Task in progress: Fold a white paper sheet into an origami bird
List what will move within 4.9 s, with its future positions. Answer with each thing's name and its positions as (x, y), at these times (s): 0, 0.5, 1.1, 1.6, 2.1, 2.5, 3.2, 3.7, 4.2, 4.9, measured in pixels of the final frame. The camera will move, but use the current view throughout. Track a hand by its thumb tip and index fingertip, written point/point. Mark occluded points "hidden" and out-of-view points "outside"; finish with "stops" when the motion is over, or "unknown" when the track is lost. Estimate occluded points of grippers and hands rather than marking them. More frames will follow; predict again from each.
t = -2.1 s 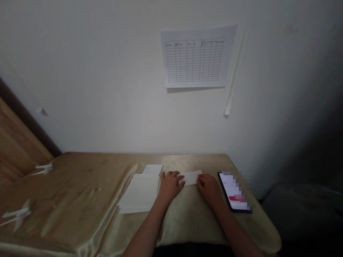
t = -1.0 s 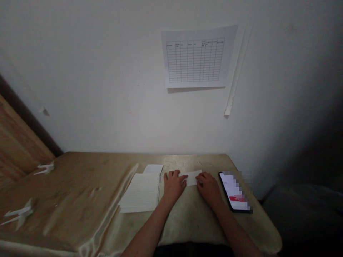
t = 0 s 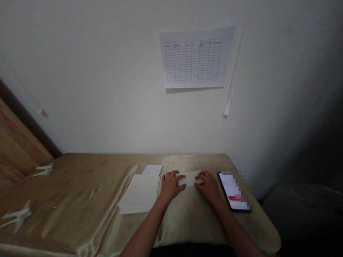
left hand: (185, 186)/(185, 177) (180, 187)/(183, 179) (178, 188)/(183, 179) (179, 189)/(184, 179) (185, 188)/(184, 178) (189, 186)/(185, 177) (188, 187)/(185, 177) (179, 187)/(182, 178) (177, 186)/(182, 178) (189, 186)/(183, 178)
right hand: (197, 183)/(196, 179) (200, 183)/(196, 179) (208, 184)/(197, 176) (203, 181)/(197, 178) (197, 184)/(197, 179) (195, 184)/(196, 176) (198, 185)/(196, 175) (204, 184)/(197, 175) (208, 182)/(198, 175) (196, 184)/(198, 176)

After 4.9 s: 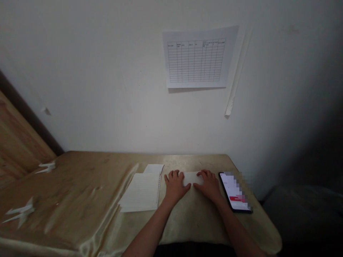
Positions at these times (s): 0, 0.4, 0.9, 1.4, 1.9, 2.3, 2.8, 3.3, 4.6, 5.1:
left hand: (190, 185)/(184, 177) (190, 185)/(184, 177) (183, 186)/(183, 178) (178, 187)/(183, 178) (180, 188)/(183, 178) (181, 187)/(183, 178) (181, 182)/(183, 178) (183, 183)/(183, 178) (188, 191)/(184, 178) (187, 191)/(184, 178)
right hand: (196, 184)/(198, 175) (197, 185)/(197, 175) (203, 184)/(198, 175) (207, 185)/(198, 176) (209, 182)/(199, 176) (204, 185)/(199, 175) (200, 183)/(197, 178) (198, 183)/(194, 183) (197, 178)/(196, 179) (197, 179)/(196, 179)

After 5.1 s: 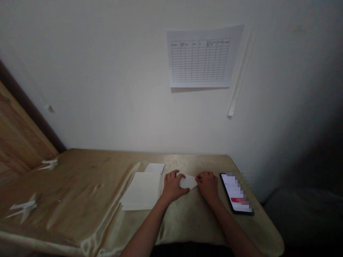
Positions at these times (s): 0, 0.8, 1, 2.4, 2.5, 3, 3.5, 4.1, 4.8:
left hand: (188, 191)/(185, 178) (191, 190)/(185, 178) (191, 191)/(185, 178) (192, 191)/(192, 180) stops
right hand: (198, 179)/(197, 179) (198, 179)/(197, 180) (198, 178)/(197, 179) (199, 178)/(198, 178) (201, 179)/(199, 177) (206, 179)/(203, 176) (208, 179)/(203, 178) (205, 179)/(203, 178) (199, 183)/(199, 178)

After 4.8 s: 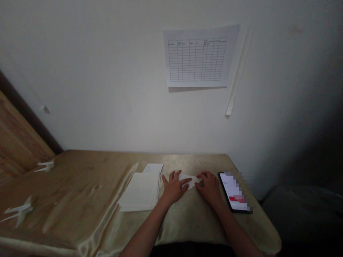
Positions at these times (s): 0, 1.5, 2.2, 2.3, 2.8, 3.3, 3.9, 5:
right hand: (198, 183)/(198, 178) (195, 185)/(198, 177) (204, 179)/(202, 177) (204, 179)/(202, 176) (206, 178)/(203, 176) (205, 178)/(202, 176) (199, 182)/(198, 177) (194, 186)/(197, 177)

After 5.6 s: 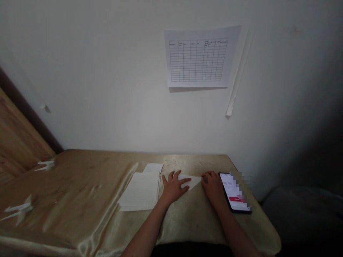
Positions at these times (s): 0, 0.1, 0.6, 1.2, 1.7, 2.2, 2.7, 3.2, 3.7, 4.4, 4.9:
left hand: (189, 188)/(190, 180) (189, 189)/(190, 179) (190, 192)/(189, 180) (186, 179)/(186, 179) (181, 175)/(181, 175) (175, 175)/(177, 176) (174, 177)/(173, 178) (180, 184)/(186, 176) (187, 185)/(188, 178) (183, 181)/(186, 177) (183, 183)/(184, 175)
right hand: (204, 179)/(202, 176) (205, 178)/(203, 176) (206, 178)/(203, 177) (199, 180)/(196, 179) (199, 178)/(198, 180) (201, 179)/(199, 179) (201, 180)/(198, 178) (199, 181)/(196, 178) (201, 180)/(198, 175) (192, 194)/(191, 182) (197, 185)/(192, 183)

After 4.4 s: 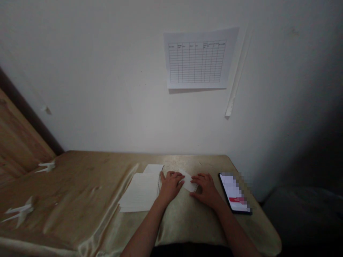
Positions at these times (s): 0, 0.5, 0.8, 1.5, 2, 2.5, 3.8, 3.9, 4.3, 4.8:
left hand: (184, 182)/(186, 177) (183, 184)/(184, 176) (185, 186)/(185, 177) (189, 189)/(185, 177) (190, 191)/(185, 177) (189, 191)/(185, 178) (188, 187)/(184, 178) (188, 187)/(184, 178) (189, 189)/(184, 178) (189, 190)/(184, 178)
right hand: (193, 194)/(191, 182) (197, 186)/(193, 184) (199, 182)/(195, 181) (198, 178)/(196, 177) (195, 177)/(194, 178) stops

